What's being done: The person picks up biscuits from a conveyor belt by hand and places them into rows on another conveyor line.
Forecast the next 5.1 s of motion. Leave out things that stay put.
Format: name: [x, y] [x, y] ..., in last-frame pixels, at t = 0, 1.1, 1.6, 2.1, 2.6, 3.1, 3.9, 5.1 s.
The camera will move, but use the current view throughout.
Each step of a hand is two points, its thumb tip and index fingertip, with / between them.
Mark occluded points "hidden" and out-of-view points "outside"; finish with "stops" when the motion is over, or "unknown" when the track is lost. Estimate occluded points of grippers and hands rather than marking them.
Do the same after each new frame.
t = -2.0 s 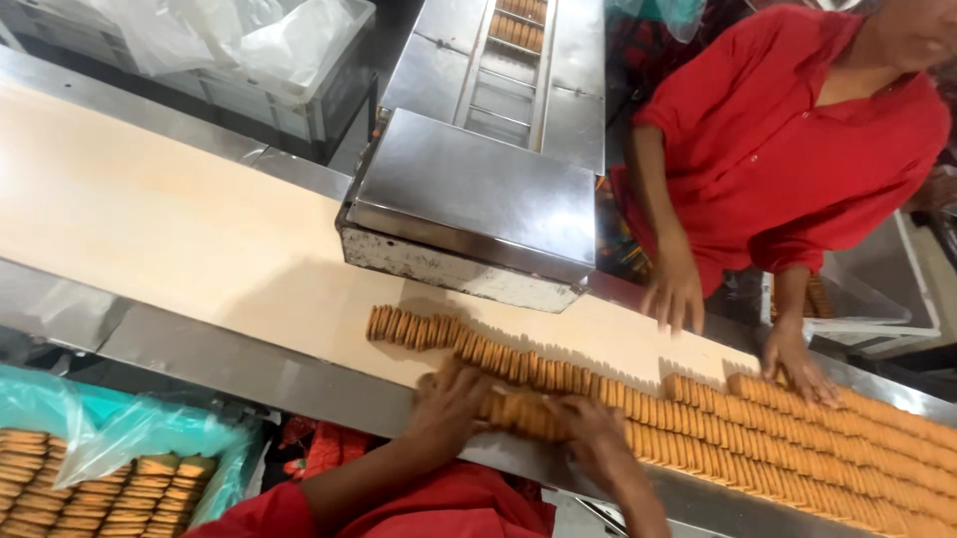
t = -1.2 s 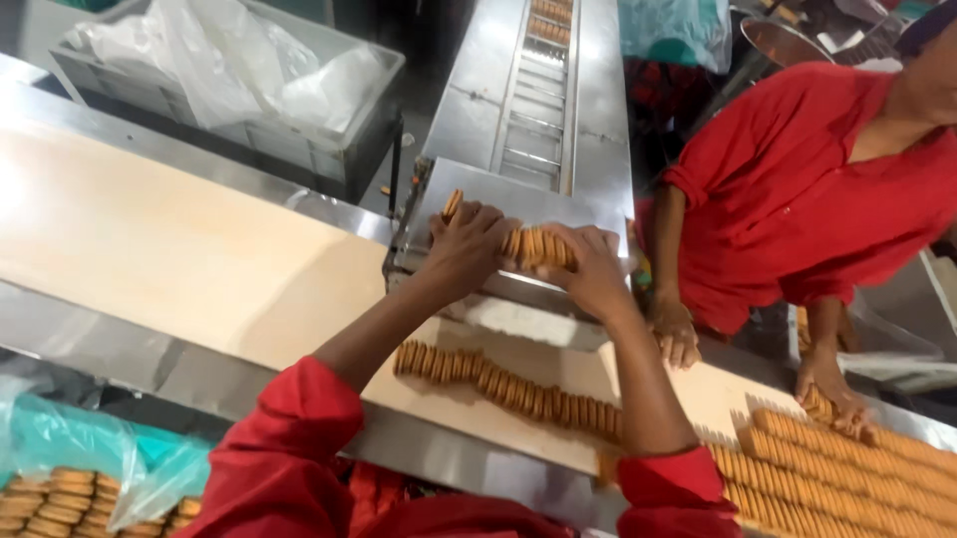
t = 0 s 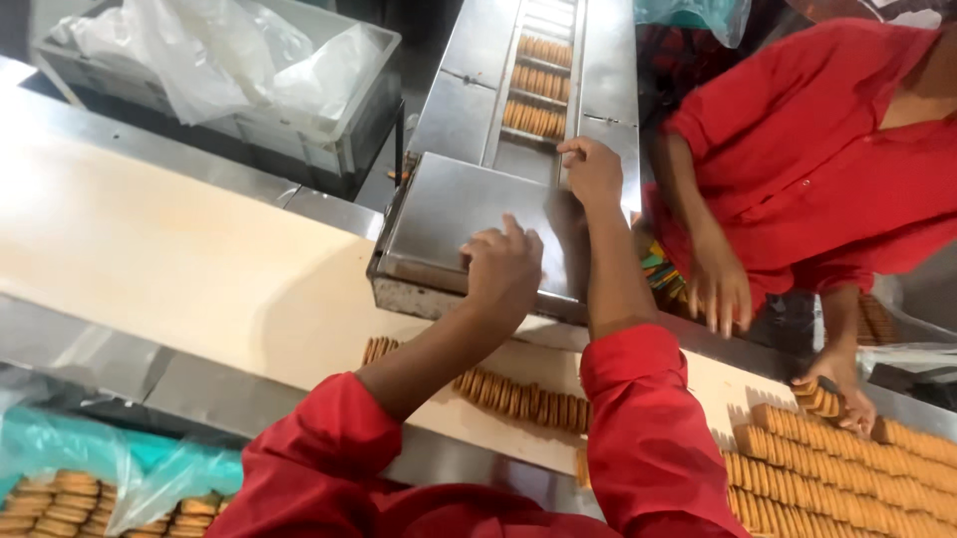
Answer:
stack of golden biscuits: [456, 380] [456, 380] [456, 380] [456, 380] [456, 380] [407, 348] [376, 346] [517, 239]
left hand: [543, 276]/[526, 235] [547, 202]/[551, 200] [472, 205]/[475, 201] [515, 221]/[498, 195] [448, 306]/[455, 280] [370, 352]/[352, 319] [374, 375]/[370, 334] [512, 265]/[518, 217]
right hand: [583, 164]/[565, 152] [574, 177]/[560, 172] [498, 240]/[488, 205] [522, 226]/[498, 162] [529, 230]/[511, 216] [463, 390]/[460, 345] [398, 363]/[400, 320] [539, 267]/[557, 225]

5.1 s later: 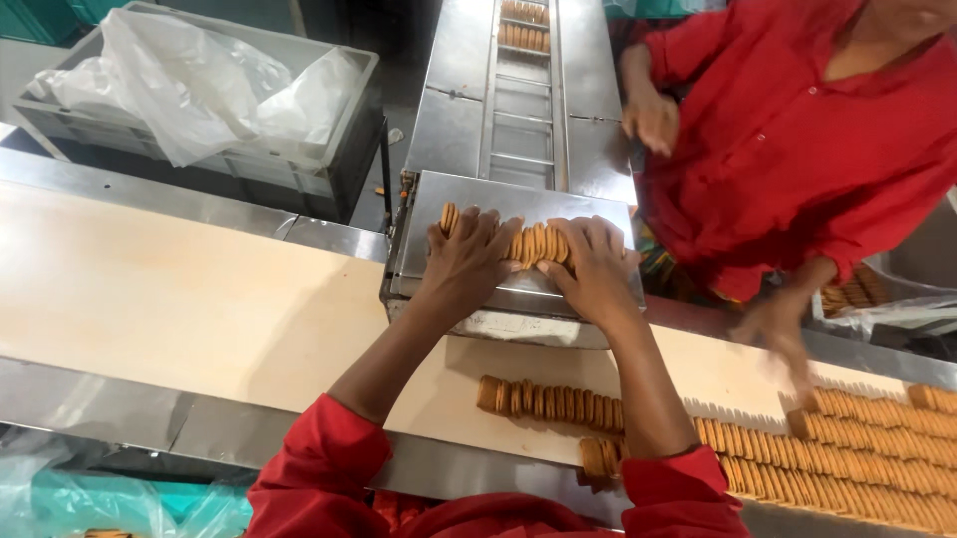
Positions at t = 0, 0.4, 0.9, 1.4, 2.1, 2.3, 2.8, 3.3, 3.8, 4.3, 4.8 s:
stack of golden biscuits: [519, 242] [495, 209] [521, 141] [540, 85] hidden hidden hidden hidden hidden hidden hidden
stack of golden biscuits: [553, 403] [553, 403] [553, 403] [553, 403] [547, 396] [541, 400] [541, 405] [534, 264] [493, 197] [519, 141] [540, 83]
left hand: [516, 268]/[517, 220] [505, 236]/[502, 194] [518, 163]/[543, 143] [560, 283]/[556, 256] [507, 412]/[503, 368] [505, 417]/[505, 371] [525, 424]/[526, 379] [523, 285]/[526, 241] [505, 230]/[502, 184] [515, 172]/[539, 150] [533, 303]/[537, 287]
right hand: [542, 267]/[555, 224] [552, 205]/[552, 171] [576, 144]/[561, 136] [578, 157]/[566, 149] [563, 429]/[580, 380] [567, 428]/[575, 385] [544, 427]/[547, 379] [548, 292]/[561, 242] [536, 186]/[537, 156] [577, 147]/[570, 134] [559, 218]/[567, 184]

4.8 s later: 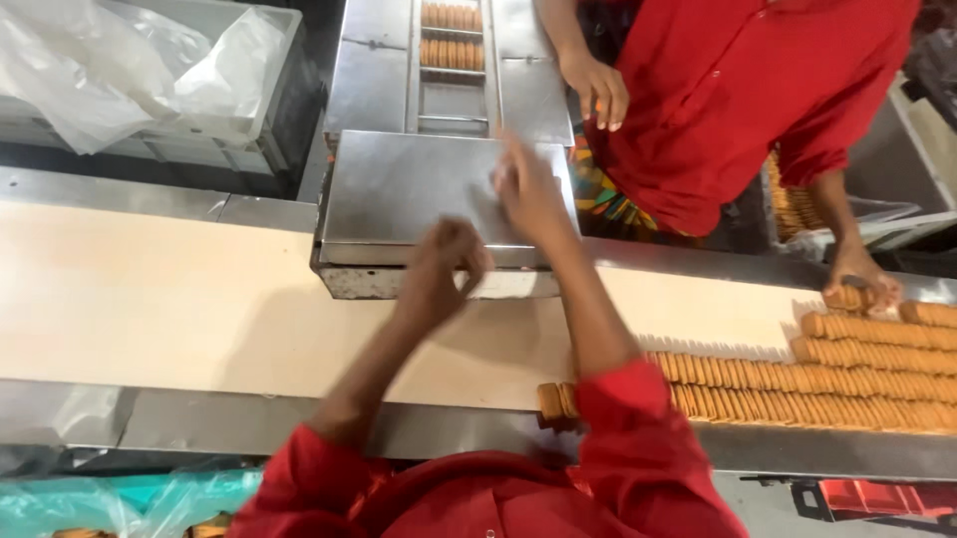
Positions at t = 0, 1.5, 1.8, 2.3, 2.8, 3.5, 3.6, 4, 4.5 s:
stack of golden biscuits: [576, 400] [617, 401] [610, 405] [572, 360] [405, 182] [464, 78] [469, 68] hidden hidden
stack of golden biscuits: [640, 390] [640, 390] [640, 390] [640, 390] [640, 390] [640, 390] [640, 390] [640, 390] [595, 364]
left hand: [478, 267]/[479, 251] [576, 423]/[579, 376] [574, 413]/[579, 368] [554, 374]/[564, 329] [412, 219]/[398, 171] [462, 116]/[488, 82] [464, 111]/[475, 66] [447, 240]/[452, 214] [480, 365]/[497, 350]
right hand: [498, 179]/[502, 142] [647, 425]/[657, 384] [624, 429]/[631, 390] [595, 383]/[603, 336] [476, 175]/[474, 135] [541, 68]/[541, 64] [542, 99]/[529, 95] [590, 372]/[576, 333] [638, 389]/[613, 357]

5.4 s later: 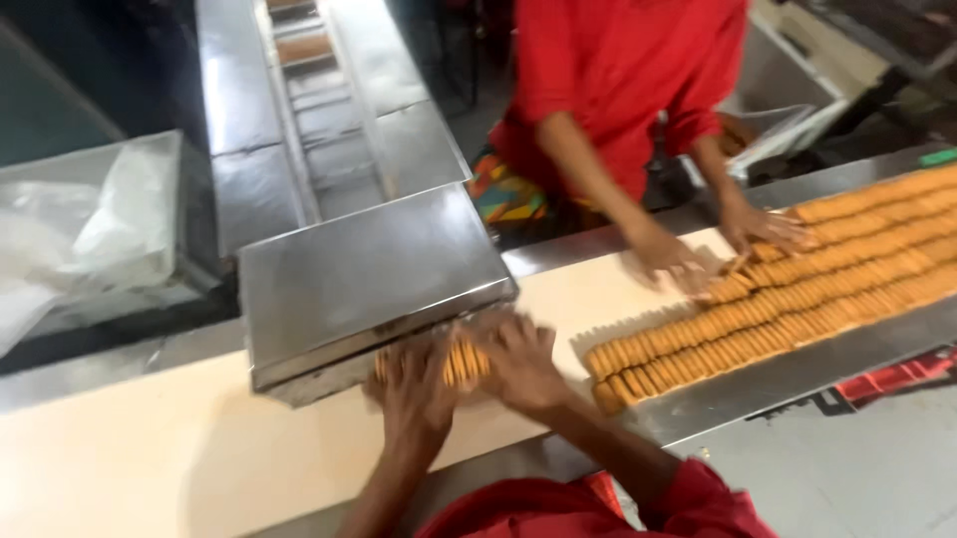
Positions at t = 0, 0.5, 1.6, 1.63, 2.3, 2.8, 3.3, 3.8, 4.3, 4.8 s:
stack of golden biscuits: [452, 363] [320, 266] [377, 111] [377, 111] [377, 111] [377, 111] hidden hidden hidden hidden
stack of golden biscuits: [650, 380] [650, 380] [650, 380] [650, 380] [650, 380] [650, 380] [574, 398] [583, 406] [575, 411] [379, 315]
left hand: [459, 383]/[445, 338] [367, 289]/[344, 246] [290, 188]/[280, 185] [292, 187]/[283, 186] [288, 198]/[275, 210] [339, 244]/[326, 232] [526, 445]/[513, 396] [540, 450]/[543, 400] [543, 449]/[542, 396] [402, 334]/[383, 284]
right hand: [469, 385]/[461, 327] [356, 198]/[342, 166] [321, 223]/[315, 221] [322, 224]/[317, 221] [345, 236]/[337, 233] [395, 298]/[382, 281] [605, 404]/[618, 359] [616, 423]/[625, 376] [585, 441]/[585, 387] [429, 315]/[419, 263]

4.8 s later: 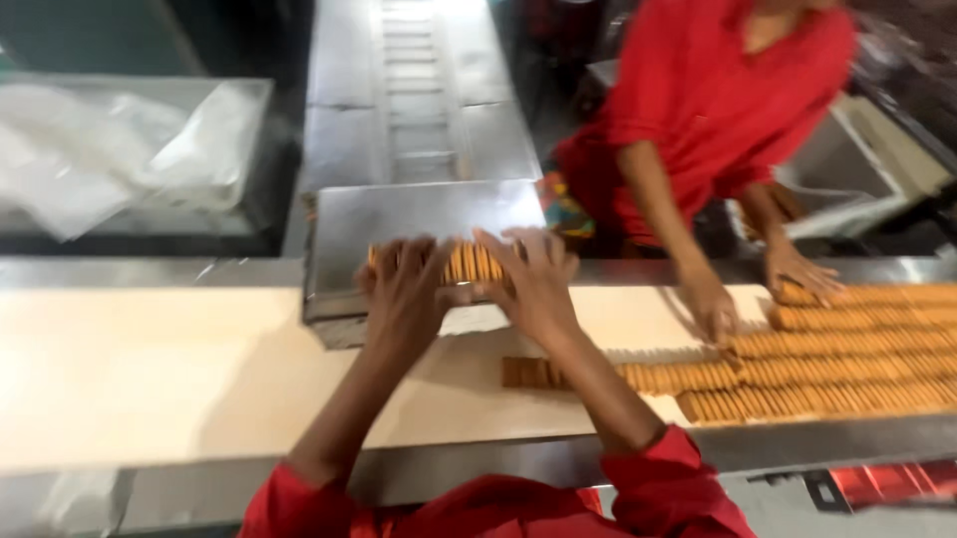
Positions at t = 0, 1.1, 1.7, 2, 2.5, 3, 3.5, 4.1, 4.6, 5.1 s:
stack of golden biscuits: [459, 265] [418, 79] [418, 79] [418, 79] hidden hidden hidden hidden hidden hidden
stack of golden biscuits: [556, 374] [556, 374] [556, 374] [539, 381] [531, 379] [529, 377] [537, 396] [434, 240] [401, 128] [392, 72]
left hand: [453, 303]/[449, 251] [434, 177]/[431, 145] [477, 363]/[488, 357] [509, 402]/[495, 364] [484, 382]/[489, 369] [514, 408]/[509, 359] [550, 430]/[533, 381] [447, 270]/[431, 222] [438, 179]/[433, 153] [459, 186]/[449, 154]
right hand: [482, 290]/[485, 239] [478, 127]/[466, 120] [570, 352]/[566, 329] [568, 410]/[589, 363] [567, 403]/[582, 353] [561, 397]/[553, 355] [543, 419]/[545, 375] [463, 270]/[450, 222] [451, 115]/[444, 99] [459, 121]/[448, 98]

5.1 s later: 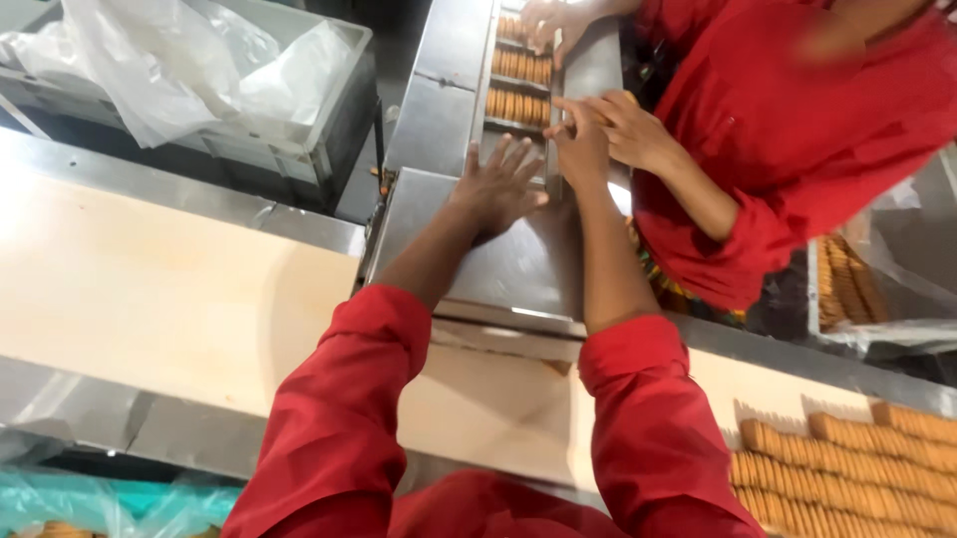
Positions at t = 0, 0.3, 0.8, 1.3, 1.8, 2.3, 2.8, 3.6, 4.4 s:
small stack of golden biscuits: outside outside outside [622, 506] [617, 456] [508, 141] [511, 96] hidden hidden
left hand: [541, 201]/[539, 162] [564, 328]/[569, 277] [547, 413]/[552, 372] [548, 438]/[556, 432] [543, 436]/[556, 426] [542, 443]/[554, 431] [543, 425]/[543, 421] [597, 447]/[607, 412] [593, 470]/[601, 419]
right hand: [559, 127]/[555, 100] [548, 188]/[563, 133] [599, 487]/[653, 448] [595, 497]/[632, 467] [599, 448]/[631, 411] [513, 137]/[515, 114] [584, 263]/[574, 237] [616, 183]/[610, 167] [555, 159]/[557, 142]

